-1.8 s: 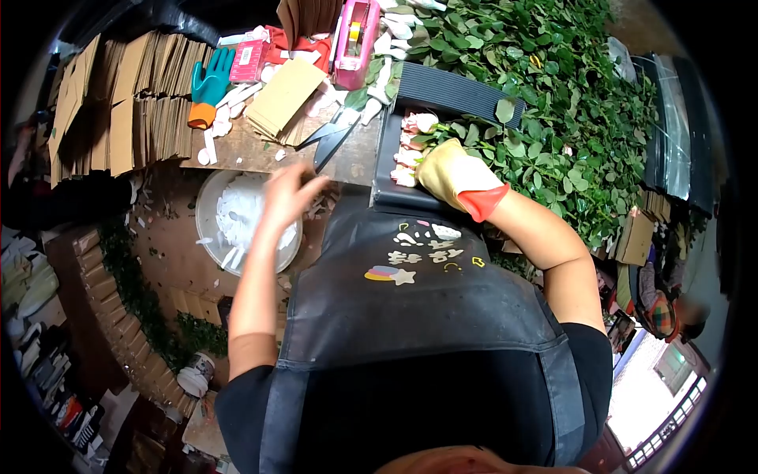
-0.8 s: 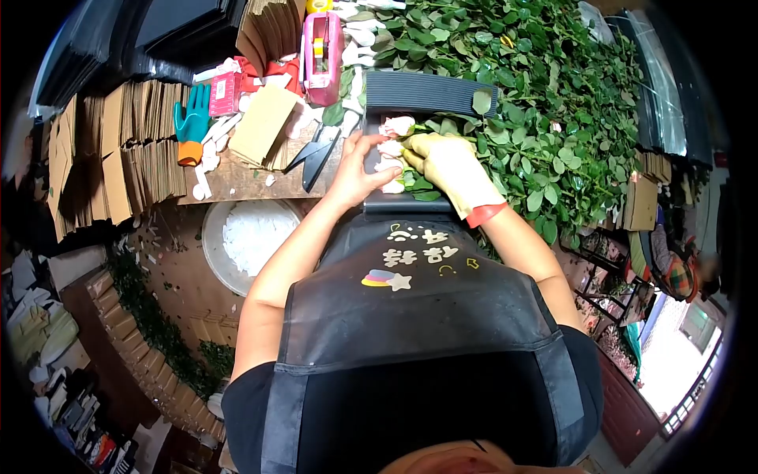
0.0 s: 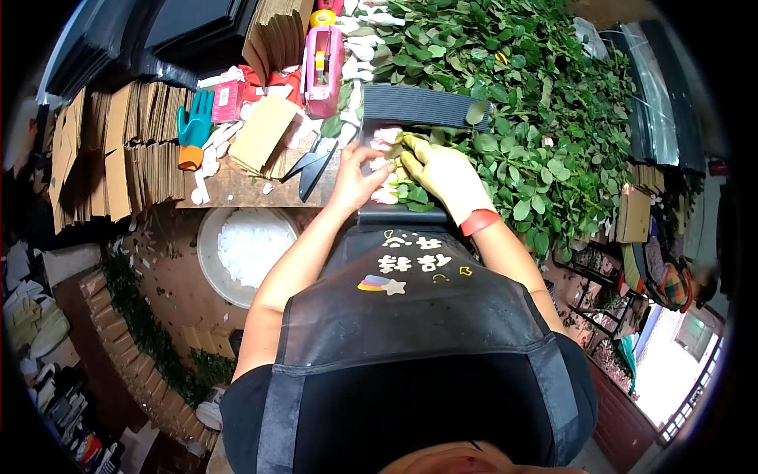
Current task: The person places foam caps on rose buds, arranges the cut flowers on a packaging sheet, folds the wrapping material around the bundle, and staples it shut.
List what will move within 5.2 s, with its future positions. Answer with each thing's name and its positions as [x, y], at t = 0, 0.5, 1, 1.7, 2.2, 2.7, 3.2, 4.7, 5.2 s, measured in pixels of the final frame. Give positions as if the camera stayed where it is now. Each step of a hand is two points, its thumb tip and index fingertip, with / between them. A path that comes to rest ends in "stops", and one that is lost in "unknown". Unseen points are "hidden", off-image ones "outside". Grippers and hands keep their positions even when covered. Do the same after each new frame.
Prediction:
black corrugated wrapping sheet: [417, 154] [417, 154] [417, 154] [420, 205] [415, 163] [420, 153] [424, 147] [425, 155] [425, 155]
small brown cardboard piece: [263, 133] [263, 133] [263, 133] [263, 133] [263, 133] [263, 133] [257, 139] [407, 161] [406, 163]
left hand: [390, 171]/[378, 155] [391, 156]/[377, 143] [392, 158]/[379, 147] [387, 156]/[375, 144] [362, 150]/[359, 148] [412, 186]/[424, 147] [414, 182]/[426, 148] [391, 185]/[398, 175] [394, 188]/[398, 175]
right hand: [408, 157]/[411, 142] [415, 160]/[414, 152] [421, 152]/[403, 145] [463, 250]/[466, 247] [428, 176]/[436, 156] [415, 191]/[423, 181] [272, 130]/[269, 123] [501, 103]/[501, 98] [507, 112]/[496, 104]

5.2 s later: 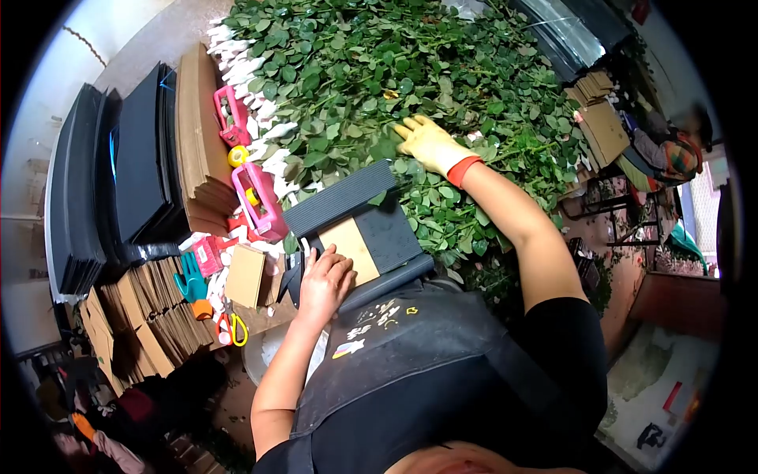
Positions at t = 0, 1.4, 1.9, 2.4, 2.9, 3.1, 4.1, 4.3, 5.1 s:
small brown cardboard piece: [349, 250] [347, 244] [340, 237] [340, 237] [340, 237] [340, 237] [340, 237] [340, 237] hidden
leafy pink rose: hidden [404, 267] [398, 271] [374, 275] stops
leafy pink rose: hidden hidden [356, 96] [429, 233] [347, 270] stops
leafy pink rose: hidden hidden hidden hidden [380, 135] [361, 117] [343, 254] stops
leafy pink rose: hidden hidden hidden hidden hidden hidden [376, 131] [366, 132] [416, 212]
left hand: [352, 273]/[350, 262] [359, 291]/[357, 271] [359, 290]/[356, 269] [361, 291]/[345, 251] [353, 273]/[349, 257] [352, 276]/[350, 261] [352, 259]/[345, 244] [352, 258]/[346, 244] [351, 258]/[339, 232]
right hand: [415, 144]/[404, 144] [444, 138]/[439, 130] [387, 89]/[367, 87] [476, 202]/[458, 198] [393, 137]/[388, 133] [391, 103]/[369, 103] [392, 129]/[392, 123] [387, 117]/[374, 112] [434, 161]/[421, 148]

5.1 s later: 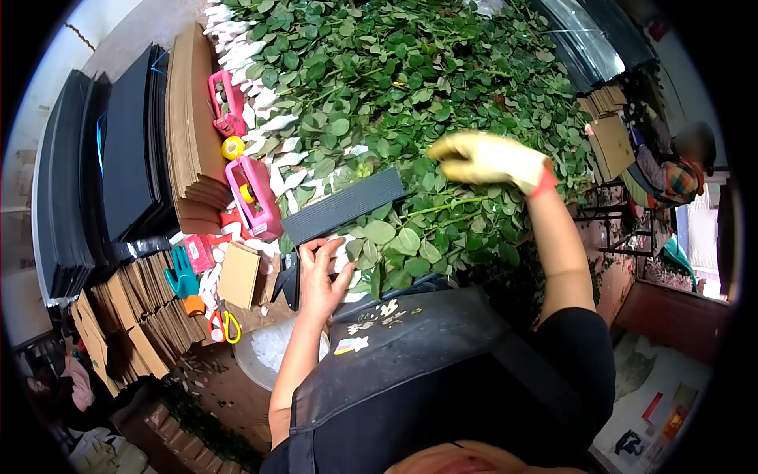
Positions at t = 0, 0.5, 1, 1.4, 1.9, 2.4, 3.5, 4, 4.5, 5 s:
leafy pink rose: [347, 281] [347, 281] [347, 281] [347, 281] [347, 281] [347, 281] [347, 281] [353, 272] [357, 267] [342, 281]
leafy pink rose: hidden [369, 109] [412, 214] [359, 235] [351, 228] [343, 233] [340, 242] stops
white foam caps: hidden hidden [339, 249] [342, 240] [332, 238] [322, 246] [316, 262] [328, 317] [328, 323] [329, 329]
left hand: [351, 267]/[340, 241] [351, 265]/[338, 240] [352, 264]/[332, 238] [351, 261]/[333, 240] [321, 243]/[323, 258] [323, 253]/[322, 258] [292, 271]/[298, 272] [316, 286]/[316, 292] [322, 285]/[319, 291] [342, 292]/[331, 294]
right hand: [446, 174]/[432, 156] [390, 114]/[383, 106] [462, 205]/[452, 186] [365, 247]/[372, 228] [356, 235]/[365, 223] [360, 240]/[368, 226] [364, 249]/[366, 228] [370, 266]/[360, 222] [372, 257]/[359, 216] [368, 289]/[368, 278]

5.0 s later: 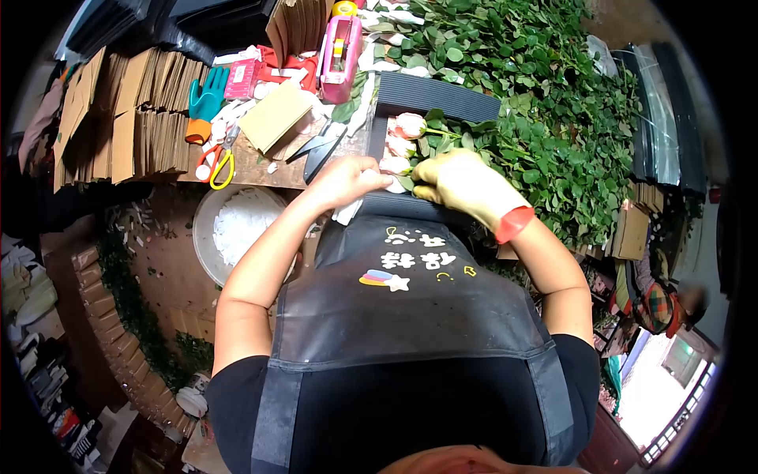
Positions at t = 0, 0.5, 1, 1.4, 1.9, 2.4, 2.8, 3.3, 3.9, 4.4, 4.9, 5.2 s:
leafy pink rose: [422, 127] [422, 127] [422, 127] [422, 127] [422, 127] [422, 127] [422, 127] [422, 127] [422, 127] [422, 127] [408, 128] [403, 128]
white foam caps: [347, 211] [357, 214] [353, 215] [368, 214] [225, 229] hidden hidden hidden hidden hidden hidden hidden
left hand: [388, 178]/[370, 177] [360, 168]/[360, 183] [356, 167]/[355, 181] [367, 165]/[366, 178] [248, 230]/[235, 229] [398, 188]/[382, 132] [399, 187]/[384, 134] [401, 182]/[395, 141] [404, 166]/[396, 144] [411, 148]/[392, 130] stops
right hand: [421, 186]/[425, 177] [424, 184]/[425, 185] [420, 186]/[425, 182] [416, 188]/[426, 188] [428, 186]/[430, 186] [427, 185]/[428, 184] [419, 176]/[422, 174] [419, 158]/[426, 157] [419, 141]/[426, 136] [433, 148]/[435, 143] [426, 138]/[410, 119] [416, 130]/[413, 124]

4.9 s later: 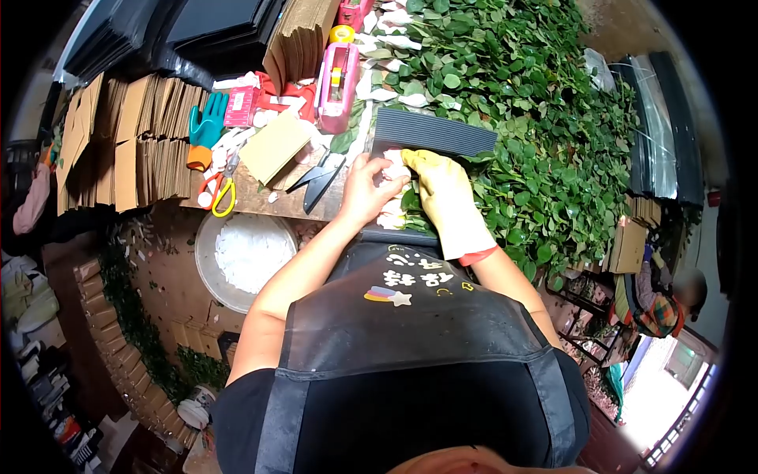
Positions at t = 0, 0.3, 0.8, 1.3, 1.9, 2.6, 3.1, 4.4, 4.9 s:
black corrugated wrapping sheet: [424, 178] [424, 178] [424, 178] [424, 178] [424, 178] [432, 209] [424, 190] [413, 186] [414, 186]
black stapler: [317, 181] [317, 181] [317, 181] [317, 181] [317, 181] [317, 181] hidden [322, 175] [346, 184]
small brown cardboard piece: [274, 147] [274, 147] [264, 149] [369, 136] [407, 189] [410, 185] [417, 160] hidden hidden
left hand: [402, 182]/[385, 166] [406, 182]/[391, 167] [411, 177]/[414, 171] [405, 182]/[401, 169] [379, 180]/[382, 162] [402, 220]/[412, 159] [409, 187]/[410, 168] [317, 193]/[307, 165] [323, 216]/[335, 188]
right hand: [422, 173]/[407, 154] [412, 167]/[410, 160] [274, 147]/[266, 139] [362, 140]/[366, 138] [411, 184]/[425, 201] [445, 269]/[447, 243] [422, 189]/[431, 180] [435, 212]/[407, 183] [433, 214]/[410, 182]

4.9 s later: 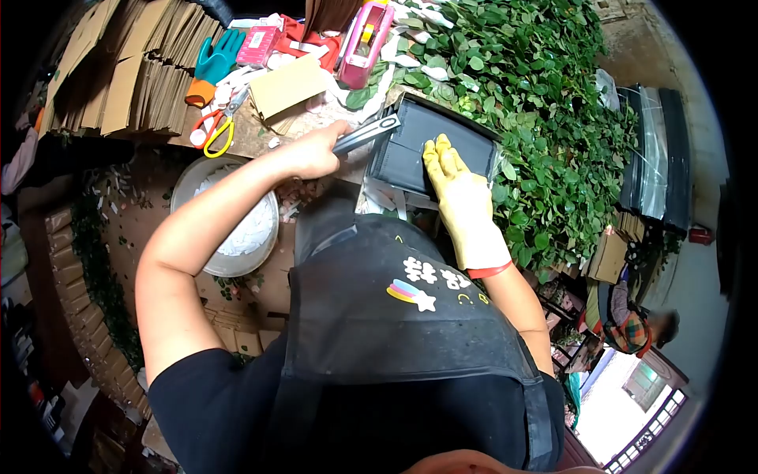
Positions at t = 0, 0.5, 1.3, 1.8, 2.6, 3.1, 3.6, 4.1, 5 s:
black corrugated wrapping sheet: [434, 148] [431, 147] [421, 149] [430, 145] [458, 153] [448, 157] [443, 155] [447, 154] [457, 151]
black stapler: [365, 134] [364, 144] [360, 134] [375, 104] [493, 174] [493, 207] [488, 206] [514, 211] [470, 194]
left hand: [334, 165]/[349, 138] [336, 169]/[342, 150] [342, 152]/[343, 148] [362, 86]/[366, 82] [443, 198]/[466, 137] [444, 184]/[468, 148] [445, 182]/[470, 159] [449, 192]/[468, 161] [479, 220]/[482, 161]
right hand: [448, 180]/[430, 144] [446, 176]/[430, 145] [447, 175]/[431, 143] [448, 175]/[431, 146] [472, 198]/[498, 164] [492, 240]/[506, 213] [482, 230]/[497, 209] [506, 231]/[520, 213] [447, 238]/[493, 169]

